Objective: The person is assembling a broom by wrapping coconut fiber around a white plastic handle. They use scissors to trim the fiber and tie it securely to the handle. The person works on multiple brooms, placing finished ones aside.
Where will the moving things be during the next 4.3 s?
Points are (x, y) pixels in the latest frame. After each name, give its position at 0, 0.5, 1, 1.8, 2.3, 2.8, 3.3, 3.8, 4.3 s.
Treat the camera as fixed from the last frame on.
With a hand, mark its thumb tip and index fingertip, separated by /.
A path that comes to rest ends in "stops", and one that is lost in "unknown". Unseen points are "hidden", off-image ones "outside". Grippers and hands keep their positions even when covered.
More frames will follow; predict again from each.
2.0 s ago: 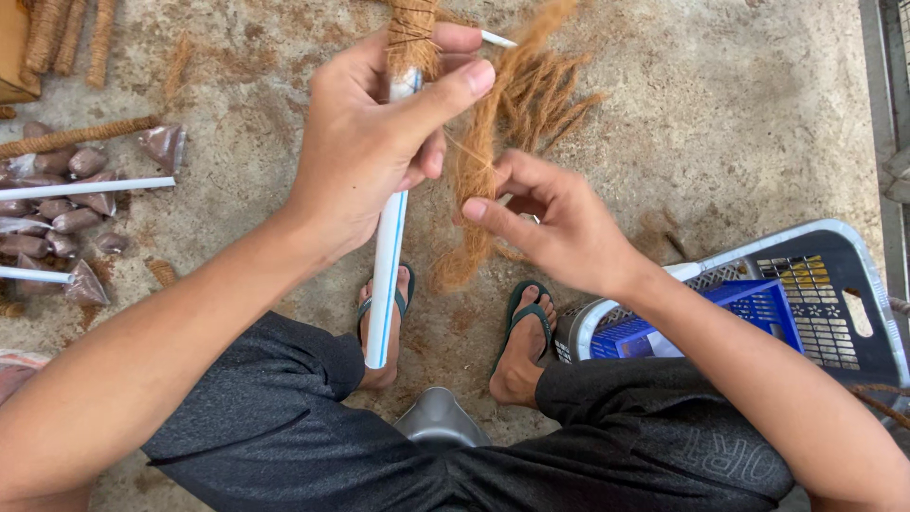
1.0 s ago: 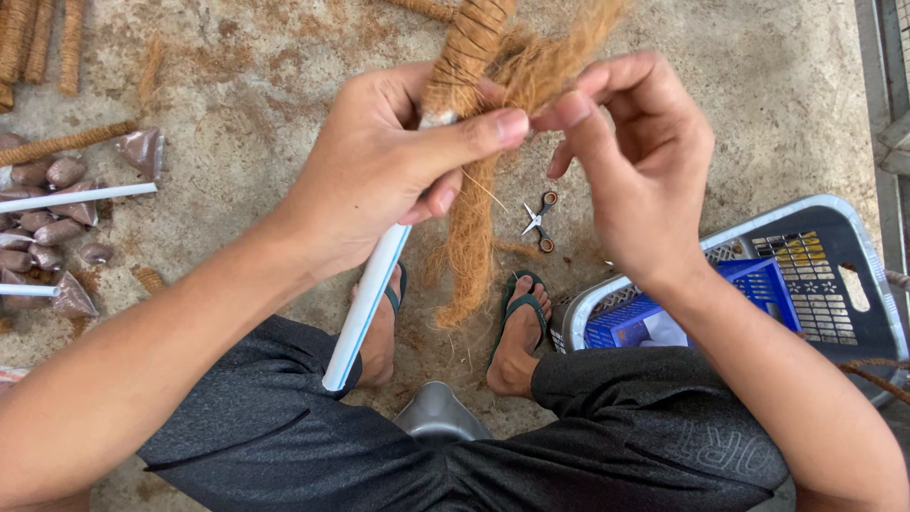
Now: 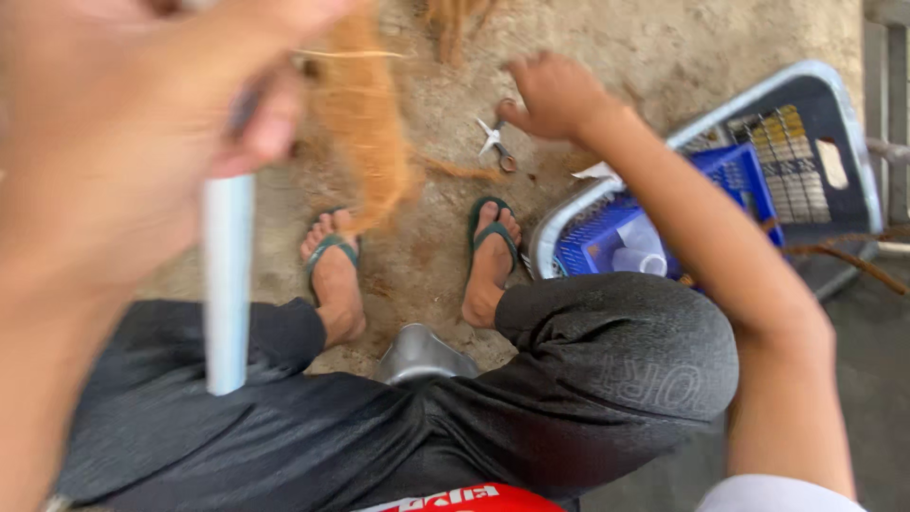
coconut-fiber-wrapped white pole: (230, 213) outside outside outside hidden hidden outside outside outside
loose bundle of coconut fiber: (363, 114) (483, 53) outside outside outside outside outside (234, 7) outside
black-handled scissors: (498, 142) (498, 142) (498, 142) (483, 146) (498, 100) hidden hidden hidden hidden
left hand: outside/(333, 26) (491, 16)/(496, 11) outside outside unknown
right hand: (510, 111)/(513, 69) (502, 164)/(498, 110) (498, 154)/(503, 112) (496, 142)/(504, 125) (497, 105)/(498, 117) (610, 3)/outside (493, 108)/(495, 53) (500, 75)/(510, 72) (406, 70)/(434, 43)

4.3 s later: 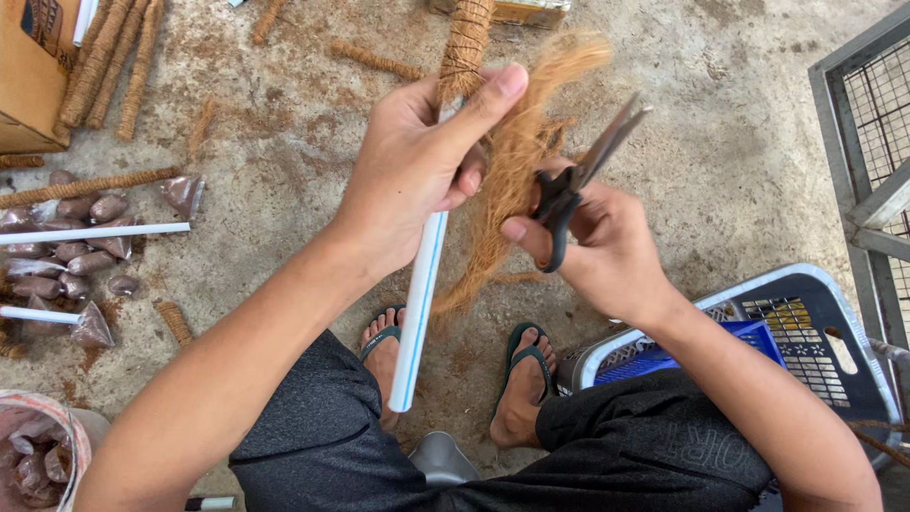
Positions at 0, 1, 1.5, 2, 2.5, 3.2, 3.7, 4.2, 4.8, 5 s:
coconut-fiber-wrapped white pole: (461, 68) (504, 109) (480, 100) (507, 124) (571, 57) (555, 38) (534, 35) (561, 14) outside outside
loose bundle of coconut fiber: (512, 164) (586, 129) (577, 122) (581, 129) (636, 95) (531, 107) (503, 67) (542, 19) outside outside
black-handled scissors: (576, 182) (672, 155) (748, 140) (695, 150) (767, 125) (628, 205) (501, 271) (480, 318) (408, 340) (400, 322)
left hand: (513, 88)/(519, 113) (559, 166)/(554, 151) (547, 158)/(531, 151) (561, 173)/(542, 159) (591, 143)/(587, 109) (531, 88)/(519, 77) (498, 66)/(486, 42) (506, 42)/(512, 3) (462, 2)/outside outside
right hand: (513, 231)/(530, 220) (563, 188)/(582, 179) (609, 171)/(615, 172) (577, 183)/(590, 160) (618, 148)/(612, 132) (558, 191)/(617, 121) (477, 264)/(511, 260) (464, 285)/(494, 271) (414, 309)/(413, 286) (394, 311)/(413, 290)

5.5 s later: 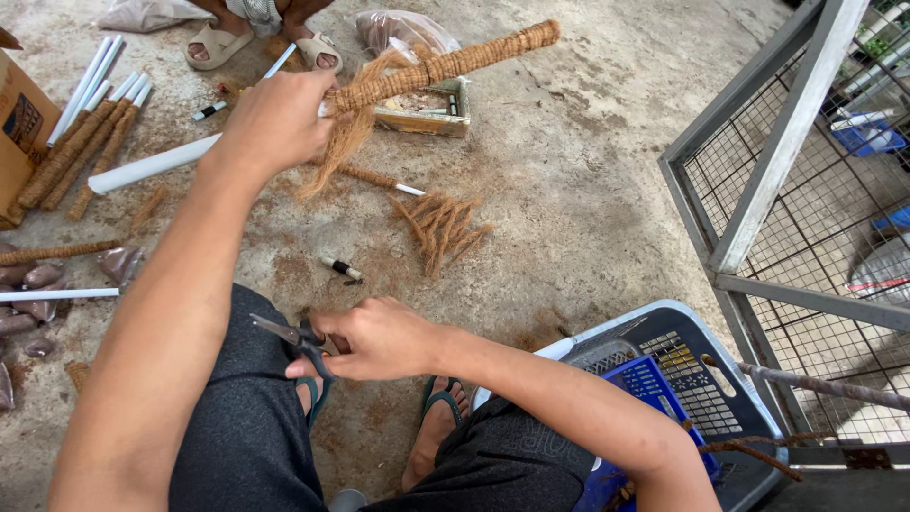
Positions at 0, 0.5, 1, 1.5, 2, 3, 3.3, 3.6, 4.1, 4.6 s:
coconut-fiber-wrapped white pole: (363, 94) (389, 108) (460, 101) (470, 128) (434, 142) (416, 95) (396, 136) (420, 102) (402, 106) (422, 109)
loose bundle of coconut fiber: (353, 121) (408, 160) (489, 157) (476, 180) (460, 180) (431, 209) (441, 196) (451, 192) (457, 208) (466, 218)
black-handled scissors: (300, 337) (470, 238) (560, 141) (531, 164) (542, 182) (498, 178) (513, 168) (528, 175) (522, 178) (543, 187)
left hand: (327, 118)/(330, 95) (403, 116)/(393, 100) (475, 129)/(471, 107) (483, 154)/(481, 141) (444, 93)/(473, 97) (446, 92)/(456, 96) (422, 79)/(429, 87) (466, 122)/(449, 103) (450, 110)/(438, 107) (461, 122)/(442, 125)
right hand: (305, 377)/(344, 354) (447, 295)/(410, 253) (526, 138)/(496, 147) (492, 170)/(474, 172) (473, 186)/(480, 176) (445, 207)/(448, 213) (459, 191)/(460, 200) (468, 179)/(470, 161) (452, 189)/(459, 180) (470, 184)/(474, 178)

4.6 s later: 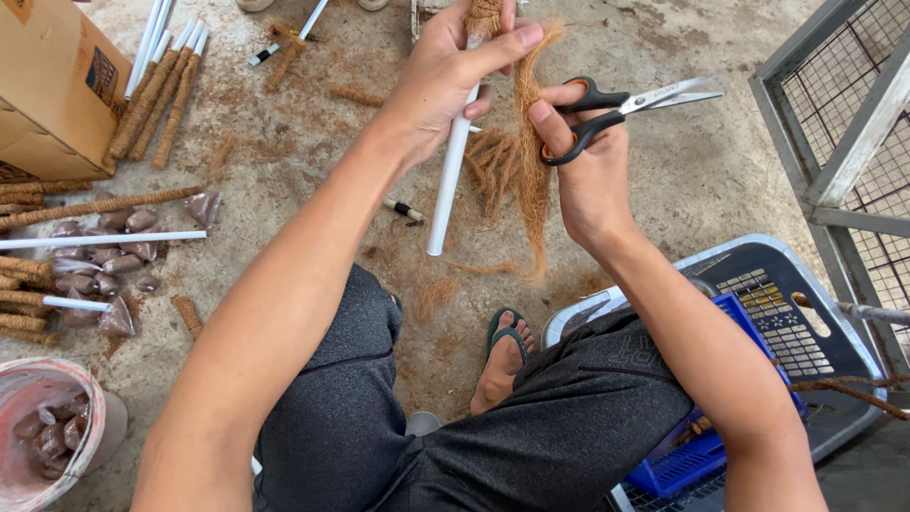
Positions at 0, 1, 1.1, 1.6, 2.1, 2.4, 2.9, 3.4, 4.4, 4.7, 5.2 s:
coconut-fiber-wrapped white pole: (483, 20) (480, 16) (482, 17) (496, 27) (493, 25) (497, 25) (505, 28) (503, 27) (521, 35) (520, 31) (519, 20)
loose bundle of coconut fiber: (532, 149) (551, 148) (551, 149) (542, 147) (543, 139) (546, 139) (557, 142) (542, 137) (545, 155) (546, 154) (549, 145)
black-handled scissors: (623, 107) (643, 95) (643, 95) (628, 97) (640, 105) (644, 108) (658, 107) (645, 103) (631, 93) (638, 95) (644, 98)
left hand: (529, 32)/(505, 39) (545, 59)/(503, 43) (545, 62)/(507, 40) (549, 74)/(526, 18) (548, 72)/(524, 38) (550, 70)/(520, 54) (556, 69)/(520, 66) (548, 72)/(531, 5) (546, 78)/(523, 27) (556, 70)/(533, 24) (555, 66)/(532, 29)
right hand: (537, 110)/(540, 103) (561, 85)/(566, 90) (559, 86)/(565, 84) (548, 93)/(549, 110) (555, 91)/(551, 87) (559, 92)/(556, 92) (574, 86)/(574, 88) (561, 89)/(562, 95) (554, 92)/(548, 91) (561, 87)/(559, 95) (563, 80)/(562, 79)

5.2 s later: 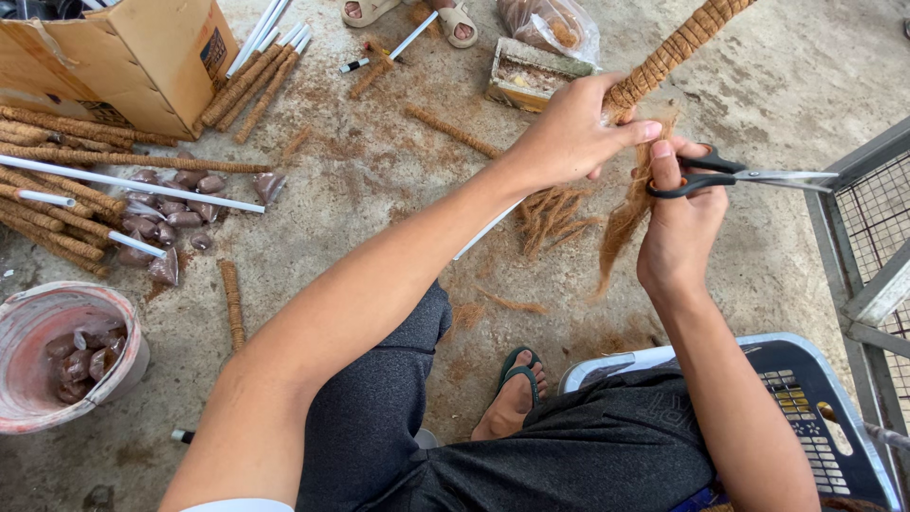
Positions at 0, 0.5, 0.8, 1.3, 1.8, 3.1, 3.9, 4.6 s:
coconut-fiber-wrapped white pole: (630, 88) (632, 90) (619, 71) (645, 55) (633, 65) (483, 136) (538, 157) (611, 140)
loose bundle of coconut fiber: (633, 199) (625, 199) (640, 180) (612, 169) (603, 170) (481, 209) (483, 242) (549, 171)
black-handled scissors: (737, 175) (724, 156) (744, 152) (721, 144) (707, 138) (555, 183) (592, 163) (654, 159)
left hand: (655, 132)/(637, 97) (646, 128)/(634, 89) (657, 92)/(648, 80) (625, 61)/(651, 53) (642, 81)/(660, 60) (477, 133)/(505, 110) (509, 161)/(537, 143) (534, 192)/(542, 159)
right hand: (663, 145)/(660, 144) (650, 146)/(652, 152) (689, 125)/(682, 132) (644, 121)/(648, 130) (637, 113)/(631, 119) (488, 189)/(492, 184) (526, 175)/(526, 186) (583, 145)/(578, 166)

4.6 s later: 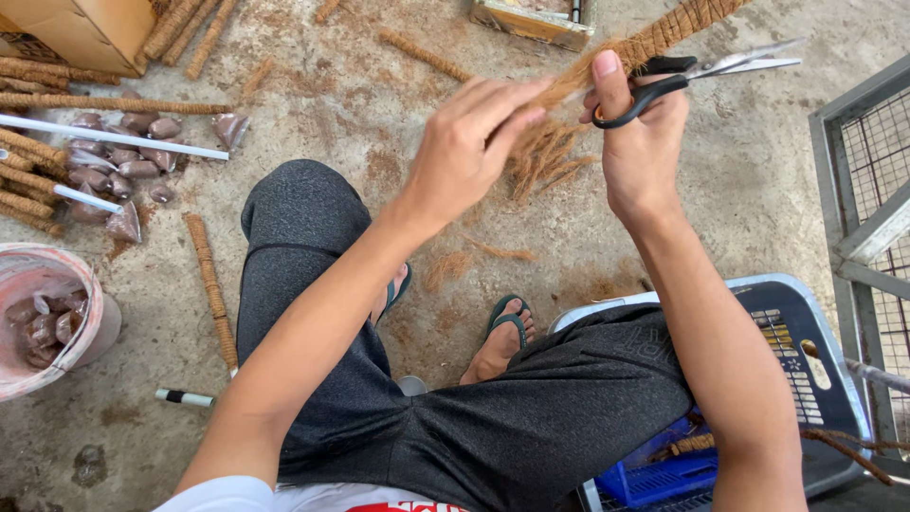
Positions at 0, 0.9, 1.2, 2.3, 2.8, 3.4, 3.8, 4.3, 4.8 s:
coconut-fiber-wrapped white pole: (637, 48) (630, 54) (657, 45) (638, 72) (568, 100) (572, 106) (569, 101) (657, 125) (647, 177)
loose bundle of coconut fiber: (557, 92) (552, 95) (563, 126) (531, 190) (481, 171) (417, 168) (239, 167) (169, 232) (358, 224)
black-handled scissors: (690, 74) (671, 83) (701, 81) (698, 110) (617, 144) (628, 132) (640, 117) (679, 174) (666, 190)
left hand: (538, 119)/(549, 77) (546, 130)/(554, 77) (545, 172)/(564, 90) (511, 267)/(509, 251) (502, 236)/(473, 212) (362, 150)/(373, 145) (170, 166)/(184, 157) (107, 199)/(121, 188) (365, 195)/(369, 209)
right hand: (602, 57)/(592, 85) (583, 82)/(566, 69) (607, 68)/(599, 77) (573, 118)/(576, 128) (510, 143)/(536, 171) (523, 143)/(522, 163) (537, 136)/(534, 76) (628, 140)/(642, 103) (631, 185)/(642, 172)

